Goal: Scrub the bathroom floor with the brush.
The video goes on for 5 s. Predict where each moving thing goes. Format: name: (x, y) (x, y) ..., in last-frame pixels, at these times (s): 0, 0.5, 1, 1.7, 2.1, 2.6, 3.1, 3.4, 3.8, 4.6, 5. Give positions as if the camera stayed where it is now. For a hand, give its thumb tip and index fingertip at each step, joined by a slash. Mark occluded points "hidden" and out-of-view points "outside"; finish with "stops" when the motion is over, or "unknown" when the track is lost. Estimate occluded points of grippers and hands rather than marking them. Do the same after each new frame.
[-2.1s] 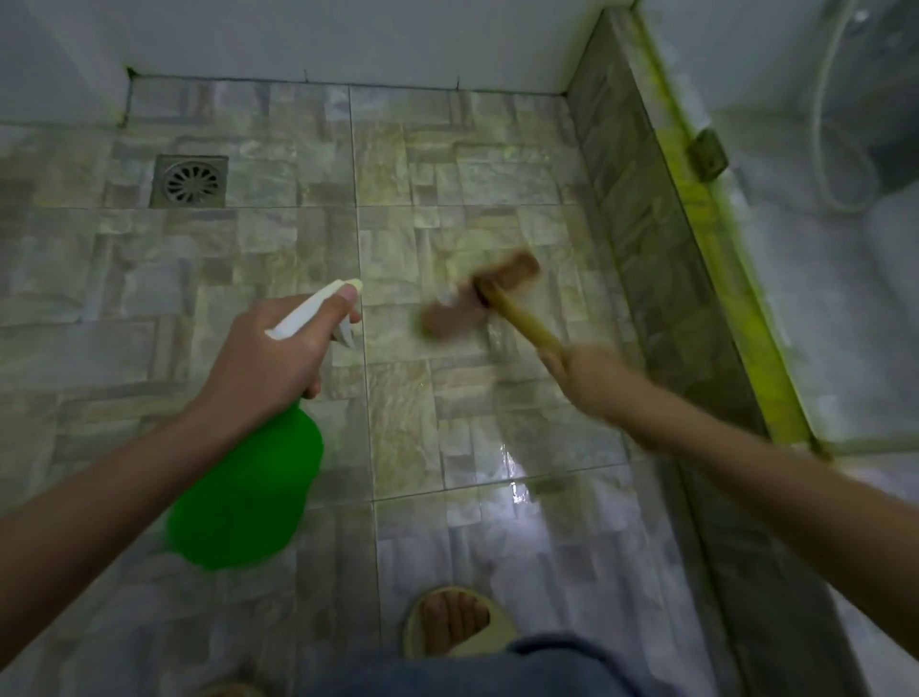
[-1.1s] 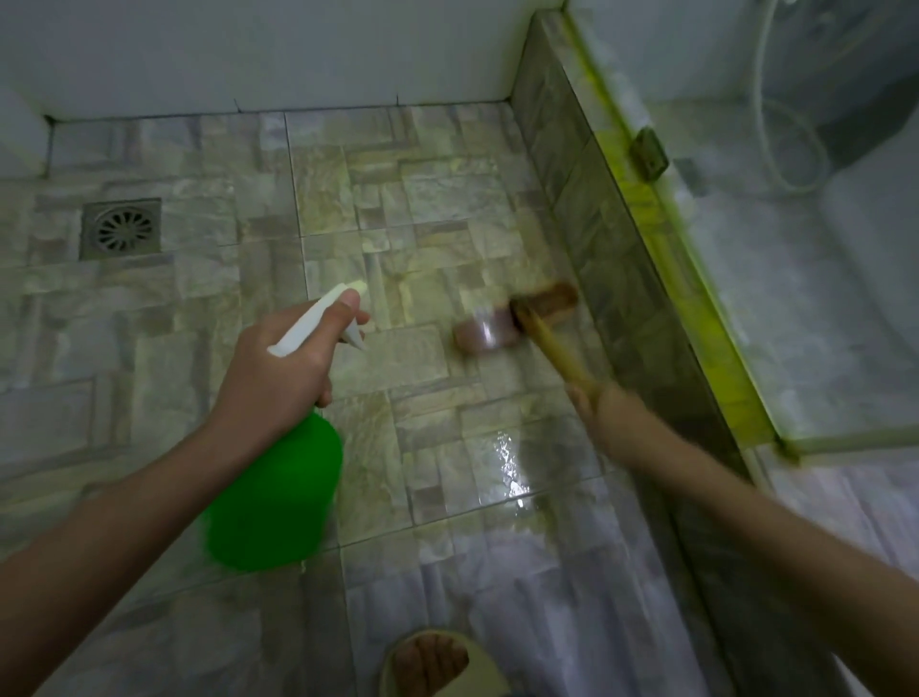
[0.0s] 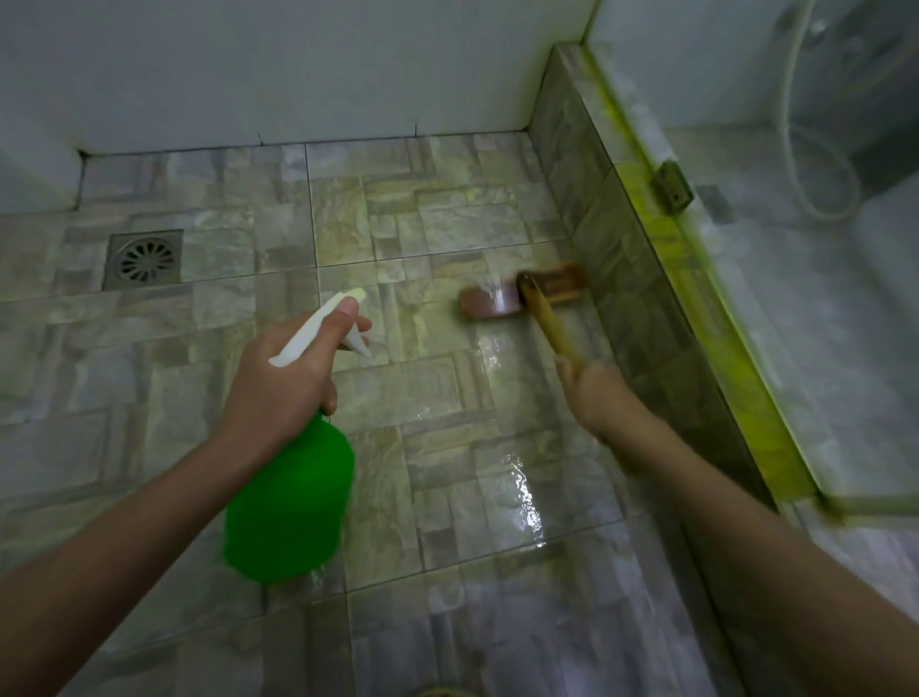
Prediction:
green spray bottle: (293, 479) (281, 441) (259, 402) (238, 386) (177, 416) (139, 459) (99, 470) (114, 495) (69, 587) outside outside
wooden scrub brush: (531, 295) (511, 218) (486, 145) (423, 186) (394, 222) (334, 187) (312, 171) (339, 266) (499, 379) (385, 428) (366, 475)
left hand: (348, 292)/(378, 319) (328, 261)/(362, 285) (291, 231)/(318, 260) (267, 219)/(296, 248) (184, 240)/(237, 262) (156, 271)/(204, 297) (94, 266)/(160, 288) (119, 287)/(187, 323) (104, 356)/(161, 369) (175, 482)/(232, 499) (111, 518)/(182, 506)
right hand: (557, 357)/(567, 396) (530, 268)/(540, 298) (517, 194)/(515, 213) (461, 219)/(477, 248) (438, 247)/(467, 278) (372, 210)/(397, 237) (348, 194)/(378, 225) (394, 288)/(432, 312) (561, 406)/(614, 422) (461, 475)/(500, 483) (445, 533)/(484, 527)

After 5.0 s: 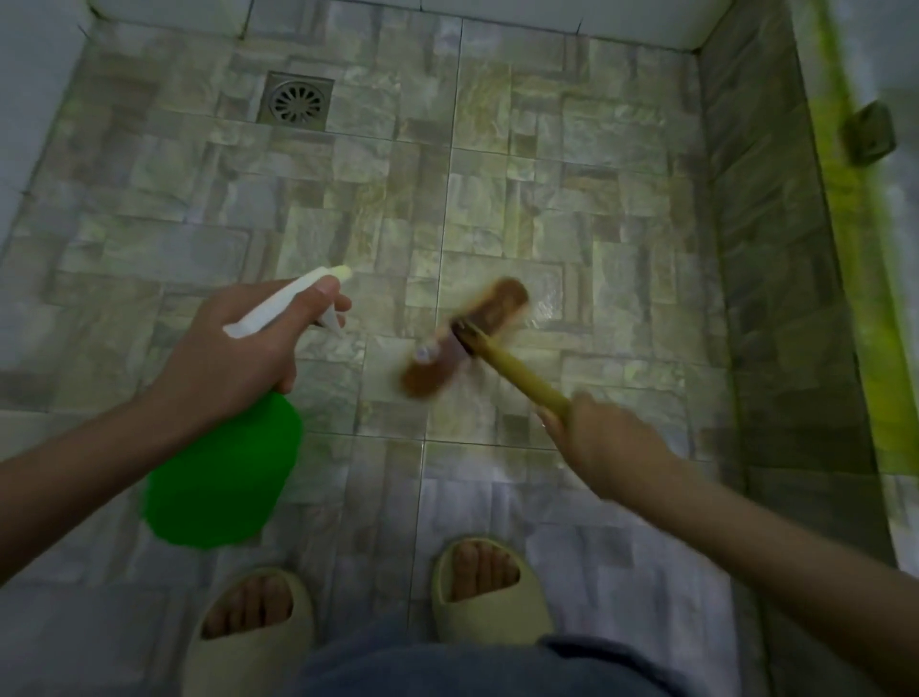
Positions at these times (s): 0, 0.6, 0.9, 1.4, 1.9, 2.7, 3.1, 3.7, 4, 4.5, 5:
green spray bottle: (234, 451) (180, 452) (178, 423) (185, 379) (191, 358) (249, 348) (267, 342) (217, 337) (176, 344) (127, 350) (111, 470)
wooden scrub brush: (474, 341) (423, 278) (431, 273) (418, 198) (391, 138) (542, 189) (558, 239) (414, 133) (407, 179) (356, 168) (391, 258)
left hand: (324, 268)/(352, 295) (252, 260)/(282, 283) (233, 232)/(268, 265) (228, 197)/(268, 229) (236, 177)/(265, 208) (290, 158)/(325, 209) (323, 162)/(349, 196) (246, 146)/(279, 180) (186, 144)/(236, 187) (133, 143)/(187, 184) (153, 262)/(204, 293)
right hand: (538, 408)/(569, 418) (485, 338)/(518, 349) (489, 329)/(520, 347) (474, 255)/(505, 281) (440, 186)/(474, 215) (601, 225)/(638, 256) (619, 285)/(656, 318) (467, 170)/(501, 197) (469, 219)/(507, 249) (415, 207)/(455, 230) (461, 290)/(512, 309)

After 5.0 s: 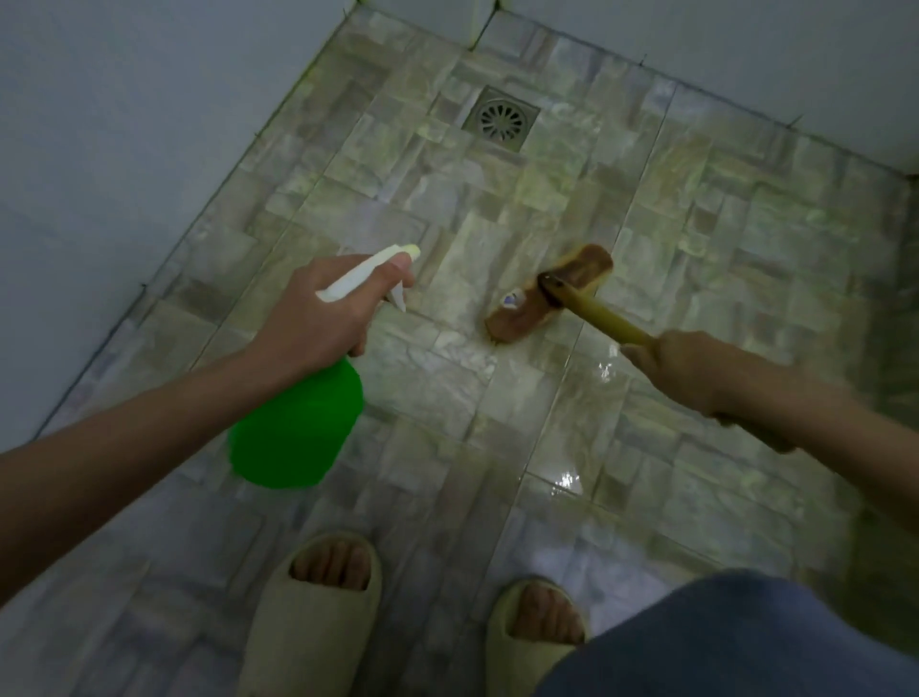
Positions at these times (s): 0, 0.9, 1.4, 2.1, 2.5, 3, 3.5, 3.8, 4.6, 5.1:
green spray bottle: (304, 410) (167, 508) (88, 509) (70, 412) (112, 359) (139, 285) (173, 262) (177, 243) (244, 233) (337, 276)
wooden scrub brush: (560, 293) (428, 348) (321, 287) (267, 197) (280, 158) (349, 136) (368, 108) (376, 72) (427, 77) (543, 175)
left hand: (405, 247)/(414, 280) (204, 298)/(251, 316) (82, 299)/(162, 329) (32, 212)/(115, 245) (70, 157)/(134, 183) (89, 67)/(159, 115) (143, 59)/(197, 98) (142, 36)/(207, 83) (242, 40)/(291, 80) (375, 86)/(410, 117)
right hand: (621, 346)/(663, 381) (500, 393)/(534, 411) (385, 322)/(417, 335) (332, 227)/(374, 248) (348, 192)/(391, 214) (408, 156)/(450, 176) (424, 121)/(464, 137) (429, 86)/(468, 111) (477, 105)/(503, 136) (585, 210)/(607, 244)

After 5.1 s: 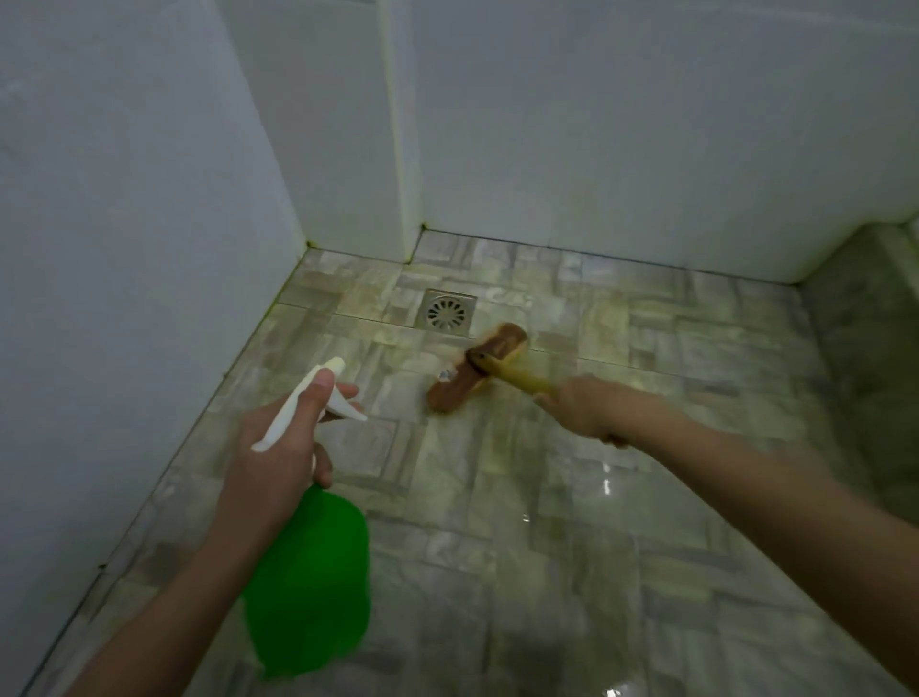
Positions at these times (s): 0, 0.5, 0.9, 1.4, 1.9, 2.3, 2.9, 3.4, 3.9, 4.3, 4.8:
green spray bottle: (309, 556) (440, 634) (496, 645) (560, 656) (582, 638) (590, 629) (592, 600) (575, 575) (543, 647) outside outside
wooden scrub brush: (488, 366) (646, 470) (703, 513) (730, 476) (790, 482) (837, 507) (842, 506) (801, 416) (767, 477) (722, 493) (723, 578)
left hand: (325, 363)/(360, 383) (507, 418)/(527, 457) (593, 442)/(600, 467) (668, 470)/(670, 511) (703, 474)/(692, 517) (709, 468)/(696, 512) (687, 442)/(694, 472) (661, 407)/(678, 448) (648, 472)/(656, 504) (627, 497)/(658, 543) (582, 495)/(608, 519)
right hand: (534, 391)/(564, 413) (702, 515)/(721, 549) (756, 557)/(765, 583) (769, 544)/(770, 576) (834, 540)/(858, 593) (888, 564)/(900, 607) (894, 575)/outside (827, 467)/(843, 513) (807, 549)/(829, 601) (774, 565)/(798, 607) (804, 659)/outside

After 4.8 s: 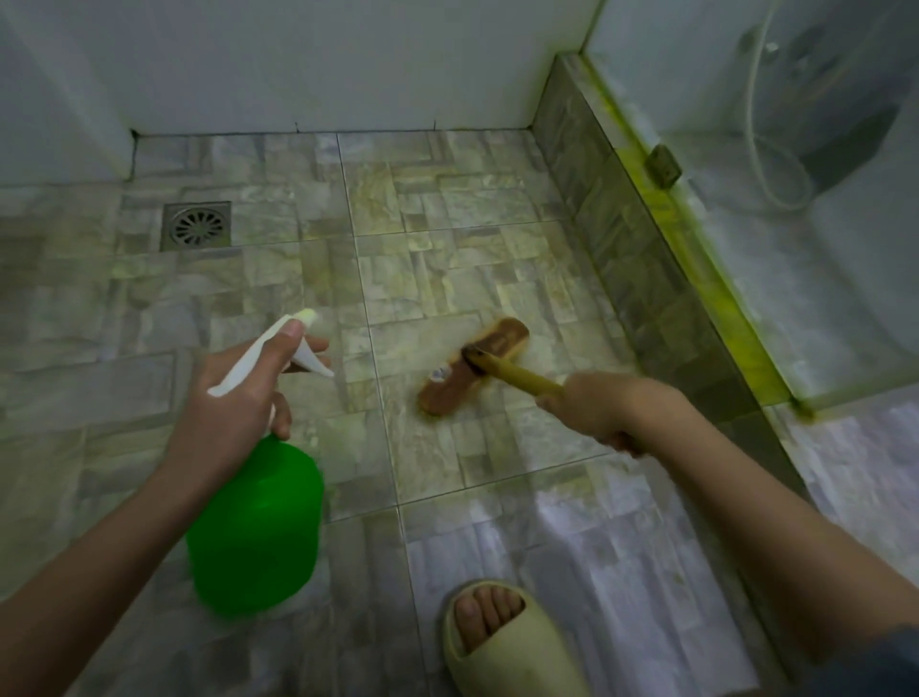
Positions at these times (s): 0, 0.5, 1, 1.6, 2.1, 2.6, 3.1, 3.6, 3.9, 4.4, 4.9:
green spray bottle: (258, 503) (197, 514) (142, 527) (85, 498) (65, 497) (41, 487) (33, 482) outside (48, 455) (42, 444) (41, 461)
wooden scrub brush: (484, 365) (436, 399) (350, 366) (312, 327) (314, 324) (266, 315) (253, 299) (219, 262) (217, 248) (217, 249) (203, 226)
left hand: (287, 313)/(328, 330) (207, 316)/(250, 313) (138, 320)/(197, 345) (94, 295)/(130, 319) (61, 295)/(112, 316) (18, 284)/(93, 304) (11, 287)/(67, 302) outside/(1, 284) (48, 255)/(94, 310) (38, 235)/(52, 287) (8, 255)/(61, 289)
right hand: (537, 393)/(566, 415) (497, 432)/(530, 446) (409, 389)/(441, 390) (370, 380)/(313, 306) (362, 392)/(321, 309) (320, 383)/(273, 300) (315, 353)/(260, 291) (269, 298)/(212, 239) (273, 297)/(211, 231) (277, 297)/(216, 230) (253, 279)/(203, 208)

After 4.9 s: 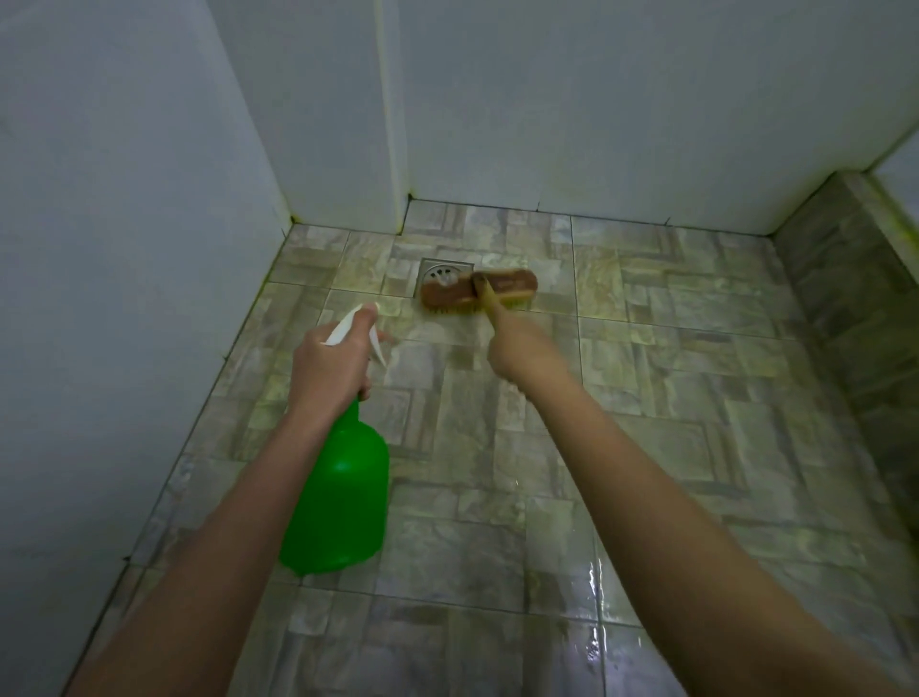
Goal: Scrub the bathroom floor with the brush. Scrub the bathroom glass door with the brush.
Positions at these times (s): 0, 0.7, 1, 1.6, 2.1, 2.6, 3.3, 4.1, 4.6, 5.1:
green spray bottle: (339, 474) (328, 469) (319, 474) (340, 473) (357, 488) (384, 467) hidden hidden hidden hidden
wooden scrub brush: (484, 292) (479, 268) (469, 279) (498, 277) (532, 330) (545, 293) hidden hidden hidden hidden
left hand: (368, 299)/(386, 330) (334, 292)/(356, 318) (328, 301)/(354, 328) (356, 297)/(382, 327) (380, 306)/(408, 336) (432, 258)/(461, 289) unknown
right hand: (511, 346)/(486, 276) (493, 303)/(484, 266) (496, 325)/(481, 274) (532, 319)/(498, 259) (575, 385)/(536, 314) (597, 321)/(560, 295) unknown

